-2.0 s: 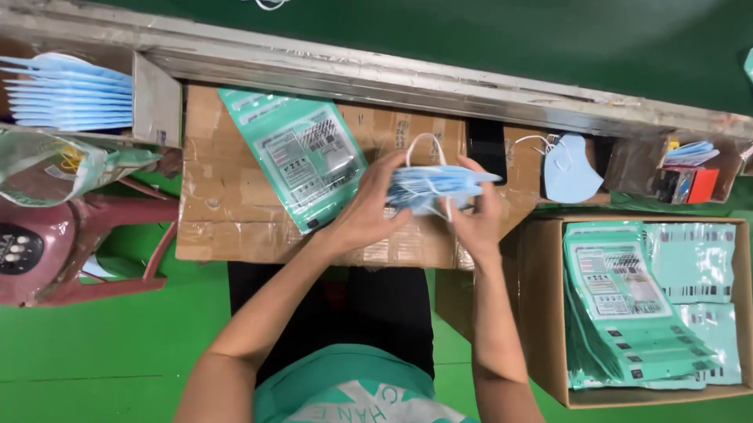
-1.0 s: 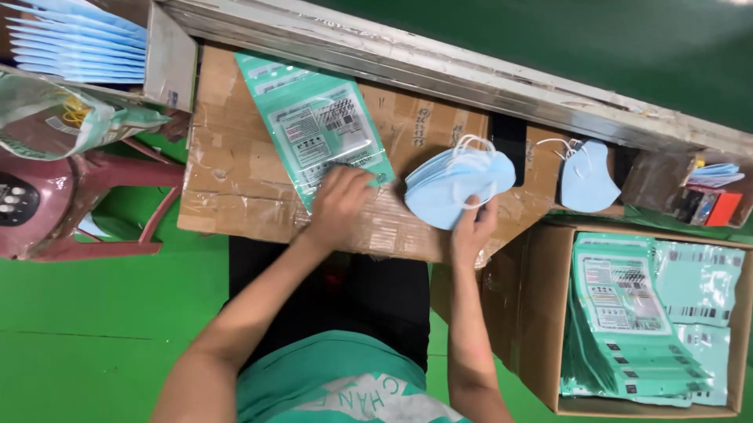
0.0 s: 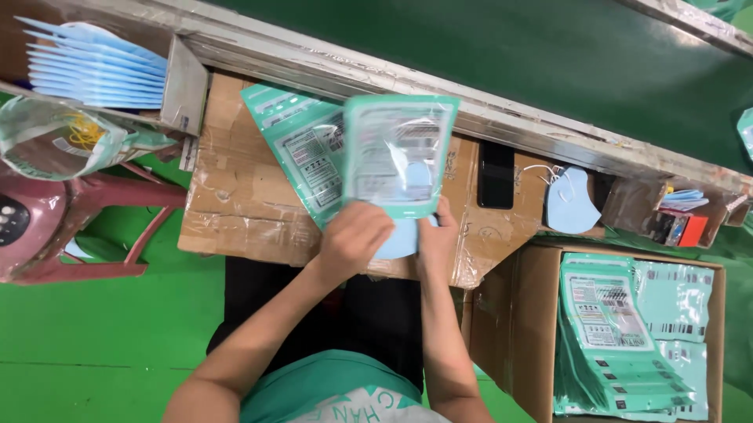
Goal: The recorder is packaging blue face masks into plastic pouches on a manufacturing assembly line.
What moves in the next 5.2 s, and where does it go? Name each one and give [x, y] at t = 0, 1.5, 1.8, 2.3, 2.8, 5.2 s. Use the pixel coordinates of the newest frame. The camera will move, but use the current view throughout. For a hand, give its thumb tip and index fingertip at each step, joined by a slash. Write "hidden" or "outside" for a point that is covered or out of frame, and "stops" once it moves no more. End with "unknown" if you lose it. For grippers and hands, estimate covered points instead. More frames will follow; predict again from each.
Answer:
stack of blue face masks: [404, 211] [380, 239] [388, 261] [384, 269] hidden hidden
green plastic pouch: [398, 155] [399, 244] [410, 259] [411, 267] hidden hidden
stack of blue face masks: hidden hidden outside outside outside [382, 223]
left hand: [388, 230]/[390, 221] [339, 214]/[343, 207] [336, 216]/[344, 210] [358, 235]/[359, 230] [373, 132]/[376, 98] [413, 243]/[431, 208]
right hand: [411, 209]/[416, 198] [453, 245]/[461, 235] [459, 240]/[457, 240] [423, 255]/[423, 251] [649, 249]/[643, 227] [399, 260]/[440, 217]

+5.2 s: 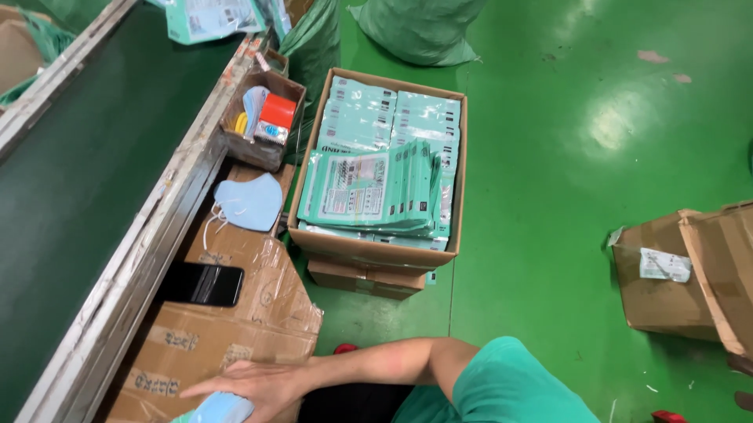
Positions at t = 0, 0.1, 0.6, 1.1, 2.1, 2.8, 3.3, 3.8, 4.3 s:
stack of blue face masks: [221, 410] [225, 415] [221, 369] [201, 388] [227, 394] [160, 381] outside outside outside
green plastic pouch: outside outside outside outside outside [142, 403] outside outside outside
left hand: [234, 397]/[191, 381] [247, 390]/[202, 374] outside outside outside outside/[234, 415] outside outside outside
right hand: outside/[188, 394] outside/[186, 399] [248, 357]/[243, 351] [190, 385]/[171, 371] [194, 394]/[185, 389] [194, 399]/[186, 398] [197, 412]/[175, 395] [212, 408]/[214, 404] outside

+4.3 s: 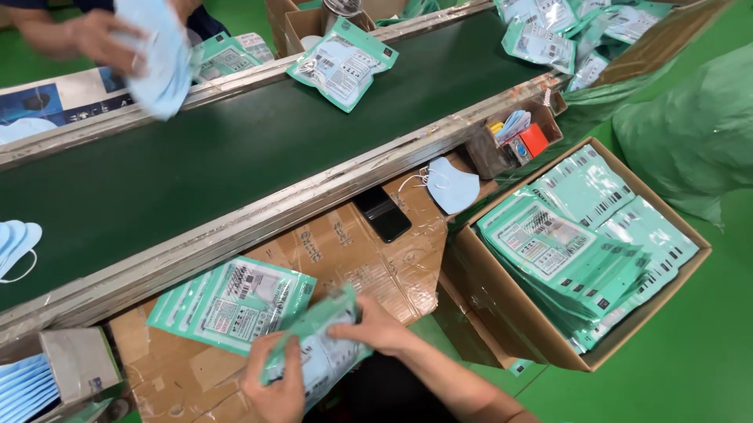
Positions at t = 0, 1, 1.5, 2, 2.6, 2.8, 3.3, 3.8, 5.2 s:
stack of green plastic pouches: [233, 305] [207, 304] [188, 310] [210, 307] [198, 313] [196, 321] [158, 345] stops
stack of blue face masks: [16, 244] [16, 244] [16, 244] [16, 244] [16, 244] [16, 244] [48, 198] [343, 282] [341, 279]
green plastic pouch: [253, 308] [226, 302] [201, 302] [221, 296] [221, 300] [225, 301] [217, 311] stops
left hand: [297, 341]/[291, 337] [247, 353]/[214, 346] [221, 347]/[179, 345] [221, 344]/[193, 330] [221, 345]/[182, 338] [203, 327]/[153, 314] [114, 192]/[106, 174] [329, 323]/[281, 269] [257, 346]/[256, 327]
right hand: [334, 330]/[331, 315] [273, 288]/[267, 267] [248, 286]/[237, 261] [268, 304]/[266, 265] [279, 301]/[273, 265] [285, 293]/[279, 261] [304, 266]/[297, 249] [339, 296]/[328, 256] [353, 271]/[352, 251]

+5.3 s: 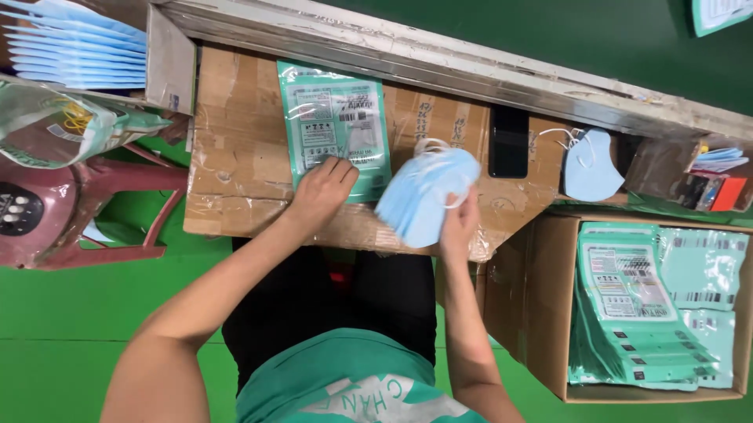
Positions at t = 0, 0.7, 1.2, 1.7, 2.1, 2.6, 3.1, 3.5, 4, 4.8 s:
stack of blue face masks: [426, 194] [399, 198] [407, 171] [436, 187] [520, 258] [488, 284] [491, 251] hidden hidden hidden
green plastic pouch: [337, 133] [370, 154] [349, 108] [395, 182] [410, 225] [410, 244] [425, 224] hidden hidden hidden
stack of blue face masks: hidden hidden hidden outside outside outside outside outside [475, 184] [447, 212]
left hand: [340, 184]/[351, 172] [396, 207]/[394, 200] [378, 182]/[371, 168] [427, 262]/[435, 250] [364, 214]/[368, 201] [369, 213]/[371, 205] [423, 198]/[424, 187] outside [462, 182]/[489, 164] [427, 225]/[429, 166]
right hand: [448, 191]/[454, 172] [410, 192]/[419, 183] [413, 199]/[411, 187] [437, 214]/[443, 202] [481, 232]/[500, 215] [468, 227]/[468, 227] [441, 231]/[446, 218] [610, 203]/[604, 188] [483, 196]/[513, 163] [429, 221]/[470, 182]

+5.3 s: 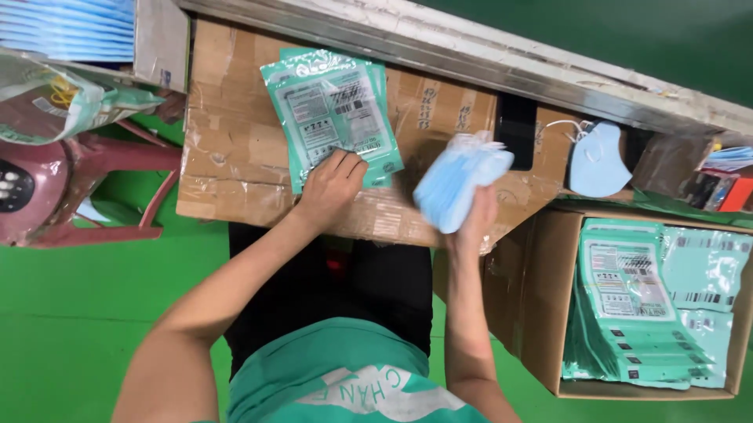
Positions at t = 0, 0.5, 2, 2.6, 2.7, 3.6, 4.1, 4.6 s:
stack of blue face masks: [461, 182] [385, 211] [433, 172] [453, 243] [466, 247] [740, 152] hidden hidden
green plastic pouch: [335, 122] [357, 142] [391, 175] [387, 231] [395, 231] [720, 149] hidden hidden
stack of blue face masks: outside outside outside outside outside outside outside [466, 219]
left hand: [356, 178]/[362, 165] [366, 182]/[367, 167] [419, 228]/[433, 211] [378, 194]/[379, 186] [388, 202]/[390, 193] [340, 33]/outside outside [423, 228]/[430, 165]
right hand: [478, 185]/[477, 169] [399, 198]/[404, 193] [435, 211]/[448, 195] [467, 202]/[465, 203] [473, 202]/[470, 204] [645, 203]/[642, 182] [472, 188]/[477, 167] [440, 227]/[470, 189]

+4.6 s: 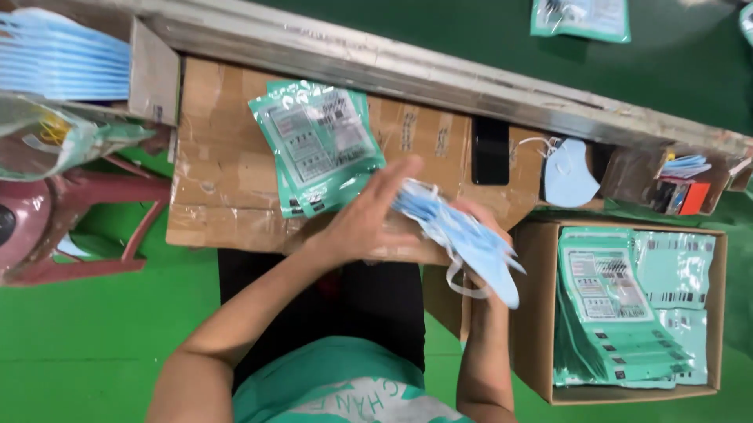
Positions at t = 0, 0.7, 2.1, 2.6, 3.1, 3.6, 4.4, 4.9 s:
stack of blue face masks: [459, 235] [432, 227] [403, 213] [420, 202] [413, 171] [403, 219] [384, 253] [381, 258]
green plastic pouch: [318, 143] [318, 143] [387, 143] [382, 160] [389, 163] [400, 217] [388, 246] [387, 256]
left hand: [419, 246]/[422, 185] [410, 239]/[412, 185] [377, 224]/[374, 219] [398, 223]/[386, 199] [412, 255]/[416, 242] [403, 238]/[406, 227] [374, 221]/[374, 218] [384, 247]/[387, 240]
right hand: [435, 244]/[461, 207] [411, 239]/[463, 190] [413, 204]/[420, 195] [438, 203]/[482, 187] [426, 219]/[419, 211] [431, 234]/[438, 218] [429, 235]/[434, 239] [414, 261]/[420, 253]

